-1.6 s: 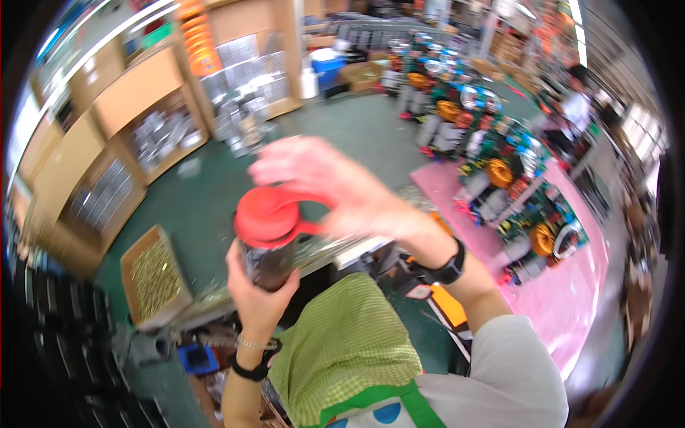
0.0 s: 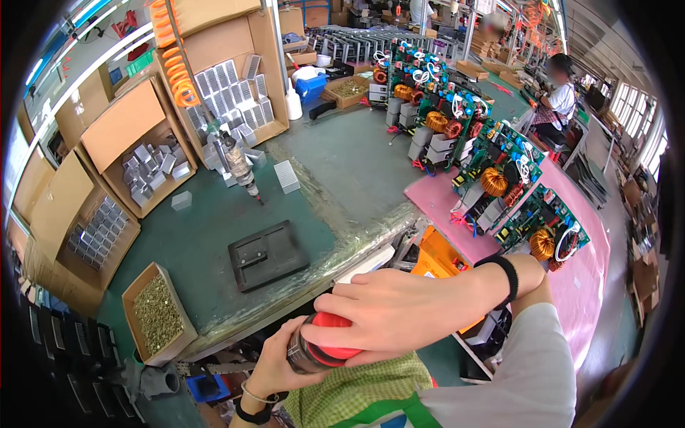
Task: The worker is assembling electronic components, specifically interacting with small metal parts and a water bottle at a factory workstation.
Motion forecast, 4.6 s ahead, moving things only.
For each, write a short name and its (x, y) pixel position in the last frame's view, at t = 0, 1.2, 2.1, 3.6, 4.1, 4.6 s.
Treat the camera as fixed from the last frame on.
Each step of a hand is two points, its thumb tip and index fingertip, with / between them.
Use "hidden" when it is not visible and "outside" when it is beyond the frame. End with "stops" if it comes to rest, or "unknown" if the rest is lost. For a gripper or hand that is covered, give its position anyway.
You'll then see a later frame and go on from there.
dark translucent water bottle: (310, 349) (209, 399) hidden hidden hidden hidden
red bottle cap with strap: (336, 333) (531, 293) (511, 301) (506, 282) (525, 321) (522, 316)
left hand: (329, 371)/(308, 318) (200, 372)/(153, 384) unknown
right hand: (356, 352)/(314, 327) (558, 337)/(554, 218) (532, 345)/(533, 207) (529, 254)/(516, 221) (521, 302)/(562, 255) (556, 335)/(563, 251)

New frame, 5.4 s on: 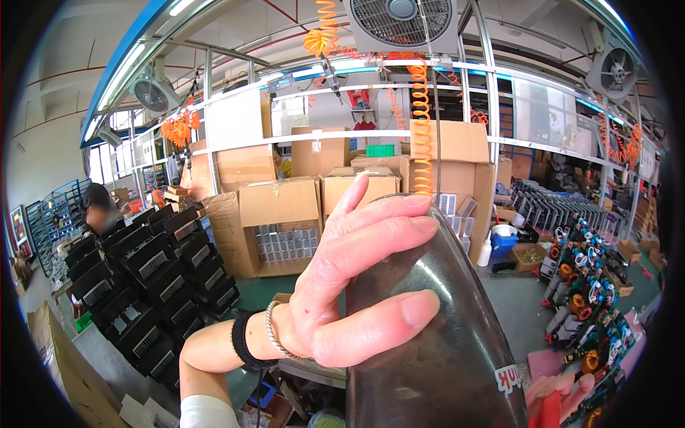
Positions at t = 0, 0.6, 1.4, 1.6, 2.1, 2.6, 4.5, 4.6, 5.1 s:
dark translucent water bottle: (430, 332) (434, 338) (431, 339) (436, 344) (457, 349) (491, 354) (416, 383) (404, 388) (398, 421)
red bottle cap with strap: (550, 411) (551, 412) (550, 413) (551, 415) (554, 414) (556, 412) outside (543, 425) (422, 415)
left hand: (389, 326)/(422, 249) (390, 332)/(427, 244) (387, 336)/(426, 234) (390, 338)/(427, 230) (428, 341)/(460, 231) (457, 325)/(604, 281) (413, 363)/(400, 333) (393, 369)/(388, 347) outside/(393, 400)

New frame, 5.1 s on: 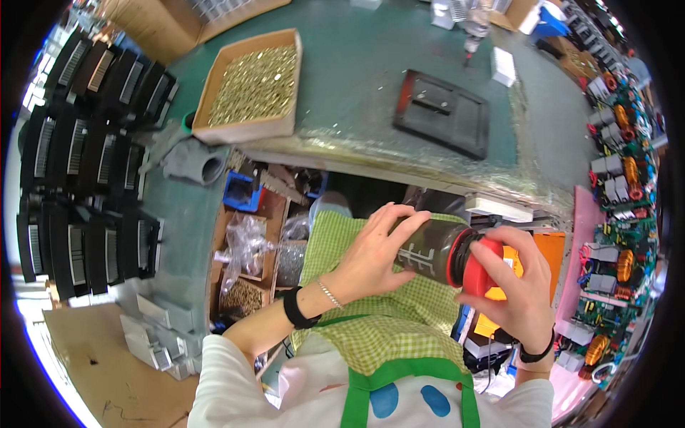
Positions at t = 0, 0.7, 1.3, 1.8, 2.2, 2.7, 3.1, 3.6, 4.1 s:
dark translucent water bottle: (433, 251) (379, 232) (377, 239) (376, 242) (369, 242) (343, 238) (267, 219) (248, 196) (261, 202)
red bottle cap with strap: (482, 266) (412, 227) (407, 237) (407, 241) (392, 239) (360, 234) (265, 211) (241, 190) (258, 195)
left hand: (411, 266)/(428, 212) (362, 255)/(368, 212) (356, 260)/(366, 219) (358, 261)/(366, 222) (355, 262)/(360, 223) (341, 257)/(332, 221) (284, 221)/(259, 204) (262, 192)/(235, 194) (272, 196)/(258, 195)
right hand: (467, 297)/(480, 249) (418, 233)/(425, 211) (414, 245)/(419, 221) (415, 247)/(423, 235) (402, 255)/(404, 219) (355, 247)/(368, 219) (385, 255)/(398, 230) (524, 303)/(521, 304) (538, 322)/(535, 319)

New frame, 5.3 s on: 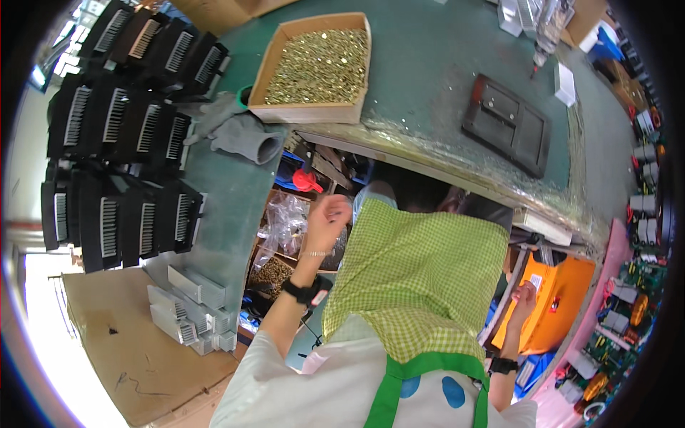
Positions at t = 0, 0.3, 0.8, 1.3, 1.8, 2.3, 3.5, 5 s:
gray glove with white taped thumb: (248, 139) (248, 139) (203, 84) (483, 214) (450, 221) (430, 217) (414, 207) hidden
cardboard box of brass screws: (315, 70) (315, 70) (315, 70) (315, 70) (315, 70) (315, 70) (315, 70) (318, 52)
left hand: (345, 209)/(331, 191) (257, 152)/(243, 142) (137, 66)/(152, 51) (472, 211)/(461, 216) (436, 236)/(432, 240) (442, 212)/(449, 208) (433, 213)/(428, 194) (307, 92)/(315, 82)
right hand: (526, 287)/(524, 284) (505, 255)/(501, 253) (486, 234)/(481, 231) (493, 242)/(491, 247) (446, 242)/(453, 242) (426, 252)/(430, 250) (411, 247)/(414, 242) (429, 259)/(427, 255)

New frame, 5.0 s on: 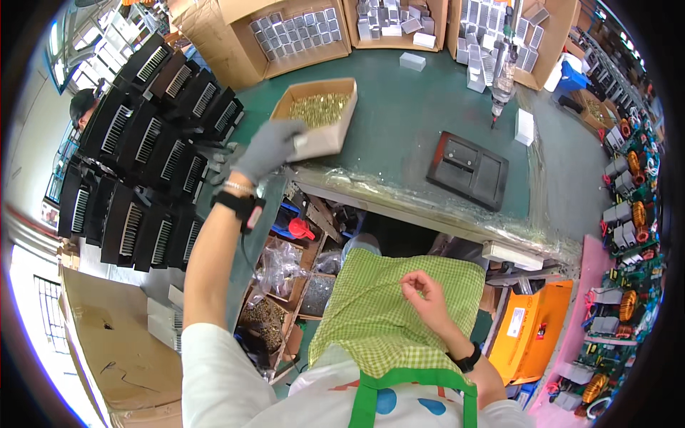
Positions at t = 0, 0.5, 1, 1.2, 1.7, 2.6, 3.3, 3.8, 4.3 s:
gray glove with green cuff: (224, 163) (250, 157) (202, 147) (259, 146) (419, 276) (395, 267) (402, 292) (437, 301) (411, 310)
small red snack wrapper: (541, 332) (541, 332) (541, 332) (541, 332) (541, 332) (536, 334) (539, 334) (474, 302) (453, 291)
left hand: (305, 150)/(311, 142) (257, 139)/(257, 128) (208, 147)/(209, 139) (269, 158)/(269, 139) (435, 296)/(436, 283) (408, 275)/(416, 262) (432, 293)/(435, 285) (456, 308)/(461, 293) (434, 297)/(437, 293)
right hand: (403, 288)/(402, 285) (441, 293)/(439, 292) (441, 296)/(441, 291) (439, 291)/(439, 287) (447, 290)/(445, 286) (531, 329)/(530, 334) (532, 330)/(534, 331) (464, 310)/(469, 301) (454, 305)/(455, 294)

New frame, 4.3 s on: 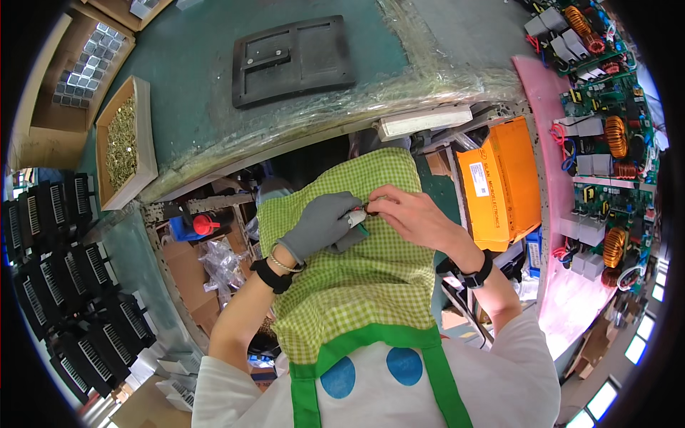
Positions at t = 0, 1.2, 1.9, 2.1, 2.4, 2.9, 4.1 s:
gray glove with green cuff: (350, 235) (362, 236) (352, 237) (323, 232) (258, 287) (245, 278) (138, 148)
small red snack wrapper: (367, 208) (378, 216) (363, 204) (311, 187) (231, 275) hidden hidden
small brown snack: hidden hidden (383, 196) (392, 251) hidden hidden hidden
left hand: (357, 217)/(360, 209) (370, 216)/(372, 212) (365, 215)/(365, 206) (322, 203)/(321, 200) (242, 281)/(243, 277) (216, 281)/(229, 278) (139, 181)/(150, 159)
right hand: (384, 216)/(376, 204) (383, 225)/(384, 212) (386, 204)/(391, 195) (391, 262)/(386, 242) outside (261, 312)/(246, 296) (114, 110)/(99, 89)

